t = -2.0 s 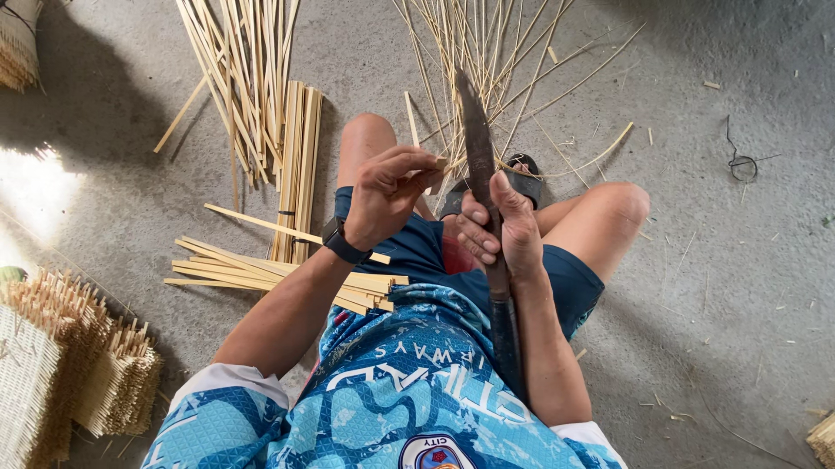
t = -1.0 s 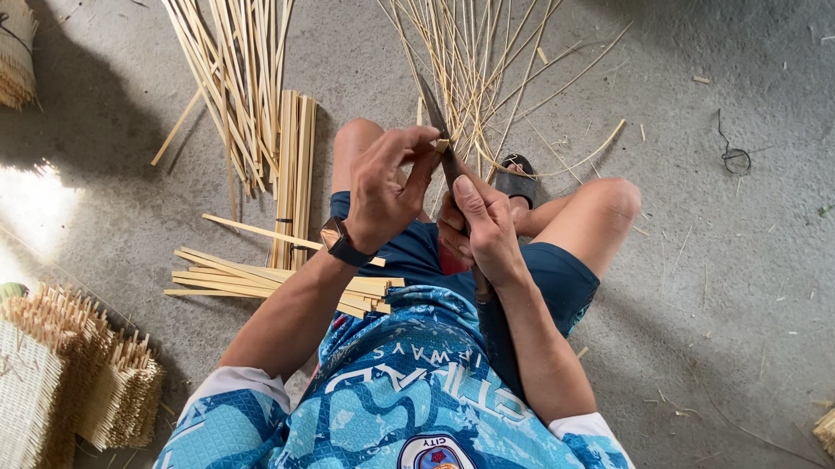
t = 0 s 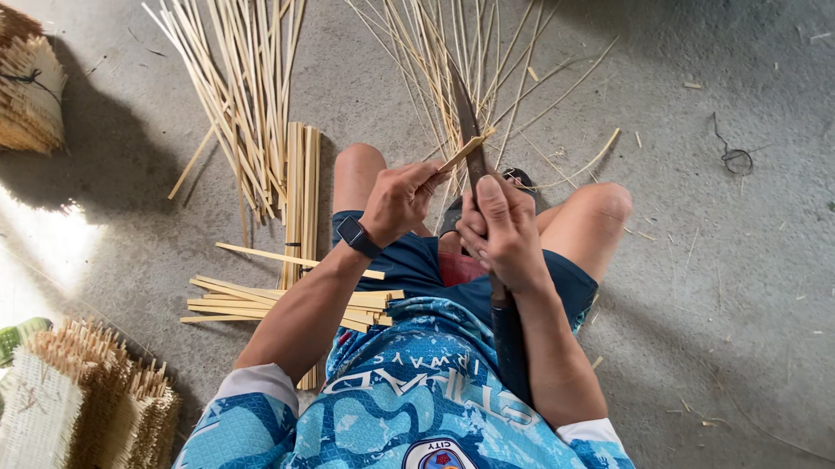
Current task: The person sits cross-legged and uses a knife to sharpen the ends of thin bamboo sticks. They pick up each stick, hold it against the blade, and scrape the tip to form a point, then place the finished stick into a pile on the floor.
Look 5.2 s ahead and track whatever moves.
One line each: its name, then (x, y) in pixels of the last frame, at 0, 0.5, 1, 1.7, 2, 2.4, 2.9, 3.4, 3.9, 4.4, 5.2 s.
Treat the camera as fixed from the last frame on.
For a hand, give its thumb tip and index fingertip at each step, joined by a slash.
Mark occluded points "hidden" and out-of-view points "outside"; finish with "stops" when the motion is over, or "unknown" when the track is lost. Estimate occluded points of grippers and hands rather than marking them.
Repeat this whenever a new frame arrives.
long knife with black handle: (493, 248) (484, 251) (489, 248) (477, 260) (475, 259) (473, 266) (469, 279) (493, 260) (513, 236) (508, 249) (457, 192)
flat bamboo strip: (450, 164) (446, 161) (463, 146) (434, 85) (426, 92) (419, 77) (204, 91) (32, 103) hidden hidden hidden
thin bamboo sliver: hidden hidden hidden (482, 38) (511, 65) (566, 115) (460, 169) (386, 206) (402, 173) hidden hidden
flat bamboo strip: (299, 261) (299, 261) (299, 261) (299, 261) (299, 261) (299, 261) (299, 261) (299, 261) (299, 261) (299, 261) (358, 100)
left hand: (444, 178)/(446, 161) (449, 181)/(450, 171) (452, 165)/(449, 135) (440, 62)/(445, 58) (422, 113)/(426, 101) (415, 88)/(422, 82) unknown
right hand: (485, 181)/(474, 216) (463, 185)/(444, 183) (487, 180)/(455, 175) (451, 179)/(444, 205) (457, 180)/(444, 151) (445, 181)/(443, 143) (436, 205)/(430, 199) (474, 178)/(459, 191) (493, 163)/(470, 167) (481, 182)/(467, 189) (452, 122)/(420, 108)

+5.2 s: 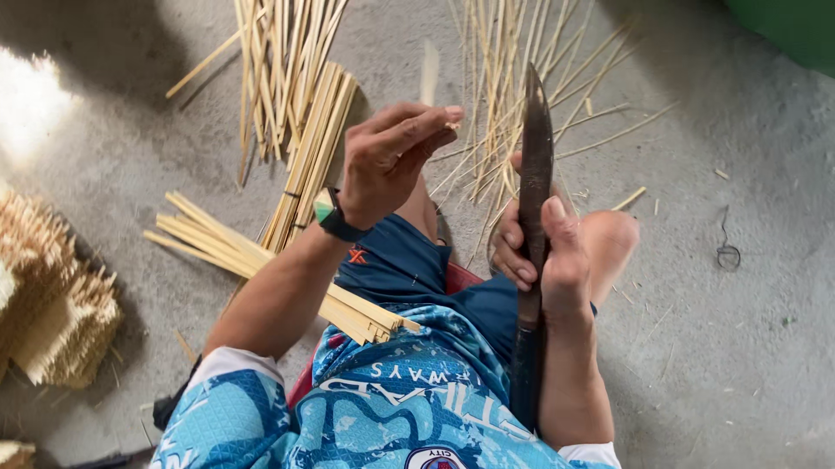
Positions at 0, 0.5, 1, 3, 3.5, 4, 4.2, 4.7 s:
long knife with black handle: (530, 267) (551, 302) (558, 310) (505, 303) (495, 316) (505, 307) (503, 302) (503, 300)
flat bamboo strip: (441, 111) (508, 176) (519, 183) hidden hidden hidden hidden hidden
left hand: (444, 140)/(452, 120) (520, 203)/(531, 189) (534, 206)/(543, 194) unknown
right hand: (557, 202)/(518, 162) (554, 254)/(544, 196) (562, 258)/(557, 203) (499, 213)/(491, 186) (478, 224)/(472, 230) (495, 219)/(492, 235) (491, 222)/(487, 235) (496, 225)/(483, 221)

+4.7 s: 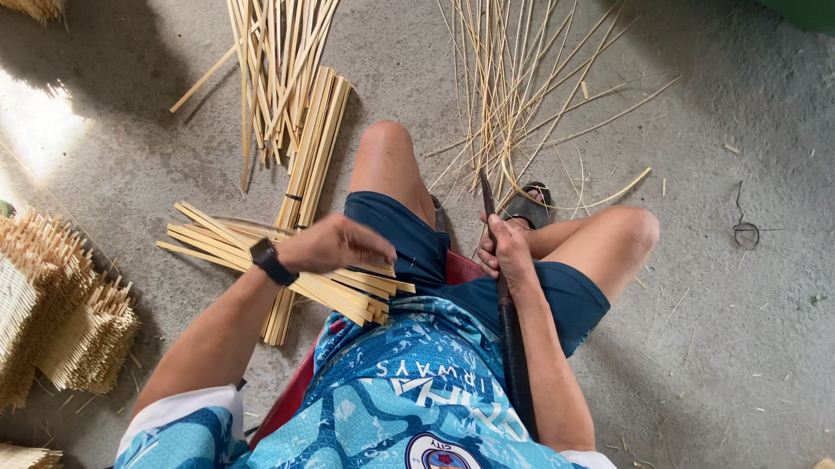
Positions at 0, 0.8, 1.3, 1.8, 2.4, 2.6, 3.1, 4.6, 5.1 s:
long knife with black handle: (502, 289) (532, 259) (512, 260) (509, 260) (529, 266) (513, 268) (477, 284) (480, 285) (521, 280)
flat bamboo strip: (307, 248) (467, 145) (459, 152) (457, 156) (453, 156) (455, 159) (454, 142) (499, 86) (397, 72)
left hand: (378, 260)/(391, 250) (487, 164)/(497, 144) (481, 178)/(488, 158) (481, 180)/(484, 166) (464, 179)/(472, 162) (462, 177)/(466, 163) (458, 128)/(464, 121) (483, 72)/(493, 74) (390, 3)/(396, 11)
right hand: (491, 214)/(478, 211) (544, 213)/(514, 154) (509, 215)/(493, 160) (510, 208)/(486, 166) (558, 196)/(525, 234) (528, 205)/(503, 177) (450, 200)/(442, 165) (462, 199)/(462, 174) (527, 199)/(501, 189)

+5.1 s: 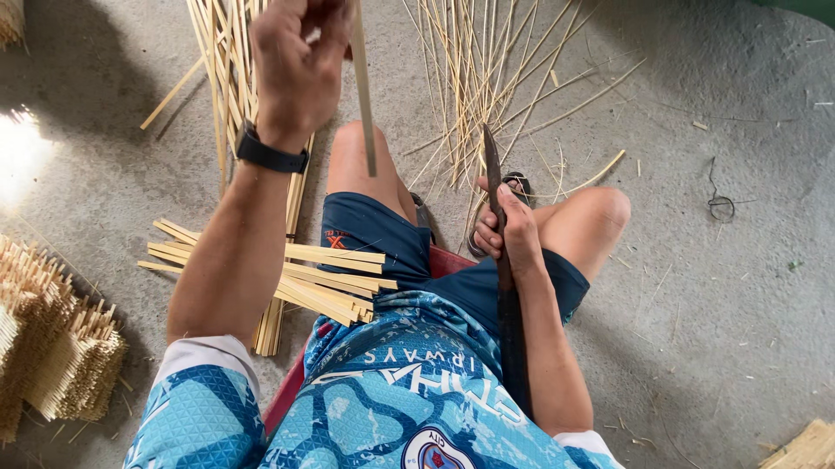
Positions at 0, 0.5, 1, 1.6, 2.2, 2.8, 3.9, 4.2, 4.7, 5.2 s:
long knife with black handle: (504, 267) (488, 262) (494, 253) (487, 254) (483, 255) (521, 257) (419, 271) (432, 268) (489, 262) (489, 267)
flat bamboo strip: (361, 72) (391, 68) (432, 140) (436, 145) (436, 163) (423, 157) (510, 130) (601, 142) (546, 155) (584, 139)
left hand: (348, 6)/(355, 13) (383, 151)/(376, 122) (457, 165)/(462, 152) (454, 166)/(462, 150) (455, 181)/(463, 165) (421, 165)/(426, 147) (330, 229)/(313, 149) (361, 195)/(361, 197) (238, 198)/(249, 192) (319, 214)/(327, 202)
right hand: (503, 187)/(478, 180) (484, 193)/(460, 185) (499, 197)/(471, 158) (484, 202)/(470, 153) (481, 195)/(461, 172) (546, 180)/(514, 219) (386, 226)/(395, 189) (407, 213)/(402, 186) (492, 184)/(483, 164) (490, 189)/(483, 169)

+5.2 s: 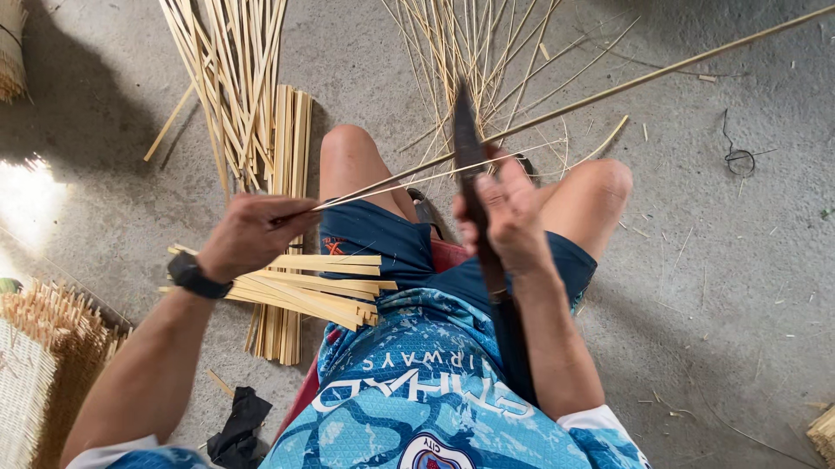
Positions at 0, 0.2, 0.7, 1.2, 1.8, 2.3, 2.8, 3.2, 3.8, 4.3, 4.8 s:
long knife with black handle: (488, 254) (446, 258) (461, 257) (493, 260) (576, 260) (548, 258) (510, 268) (490, 258) (477, 214) (486, 207) (472, 199)
flat bamboo strip: (574, 107) (580, 122) (570, 153) (479, 178) (216, 209) (73, 73) hidden hidden hidden hidden hidden
flat bamboo strip: hidden hidden hidden hidden hidden hidden (283, 254) (292, 229) (306, 143) (275, 89) (414, 111)
left hand: (312, 222)/(319, 208) (353, 216)/(356, 200) (323, 231)/(328, 219) (206, 245)/(215, 231) (115, 218)/(123, 217) (59, 74)/(50, 50) (365, 237)/(375, 220) (342, 201)/(345, 191) (378, 139)/(381, 131) (291, 85)/(286, 77) (430, 128)/(438, 101)
right hand: (478, 173)/(471, 153) (427, 194)/(413, 178) (438, 199)/(428, 222) (493, 186)/(480, 207) (599, 165)/(581, 165) (558, 179)/(542, 175) (490, 200)/(484, 205) (468, 203)/(467, 204) (480, 163)/(444, 123) (499, 157)/(457, 120) (477, 159)/(447, 104)

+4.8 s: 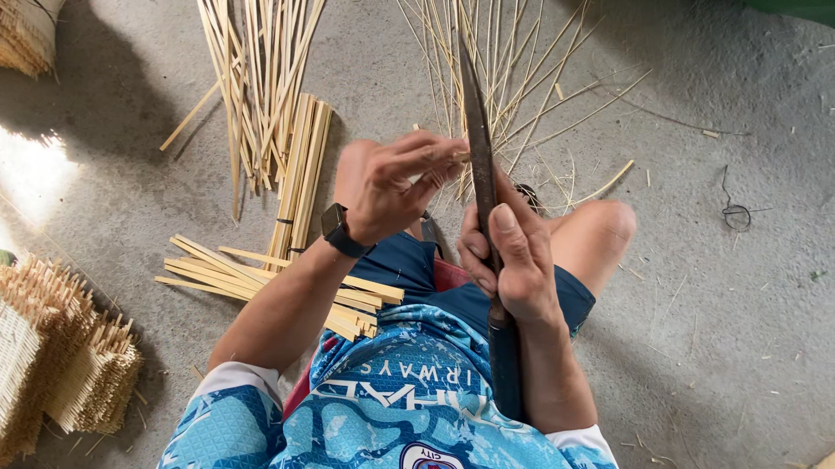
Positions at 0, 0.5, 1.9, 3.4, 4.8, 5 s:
long knife with black handle: (493, 241) (497, 249) (474, 284) (479, 284) (490, 281) (494, 269)
flat bamboo strip: (444, 150) (449, 154) (479, 141) (455, 103) hidden hidden
flat bamboo strip: (311, 271) (311, 271) (311, 271) (311, 271) (336, 232) (367, 164)
left hand: (456, 166)/(467, 144) (466, 176)/(473, 152) (473, 148)/(477, 138) (448, 133)/(459, 118) (379, 235)/(388, 229) (393, 171)/(415, 163)
right hand: (504, 207)/(477, 149) (500, 211)/(481, 158) (452, 202)/(447, 165) (458, 206)/(449, 195) (476, 217)/(462, 214) (487, 201)/(466, 187)

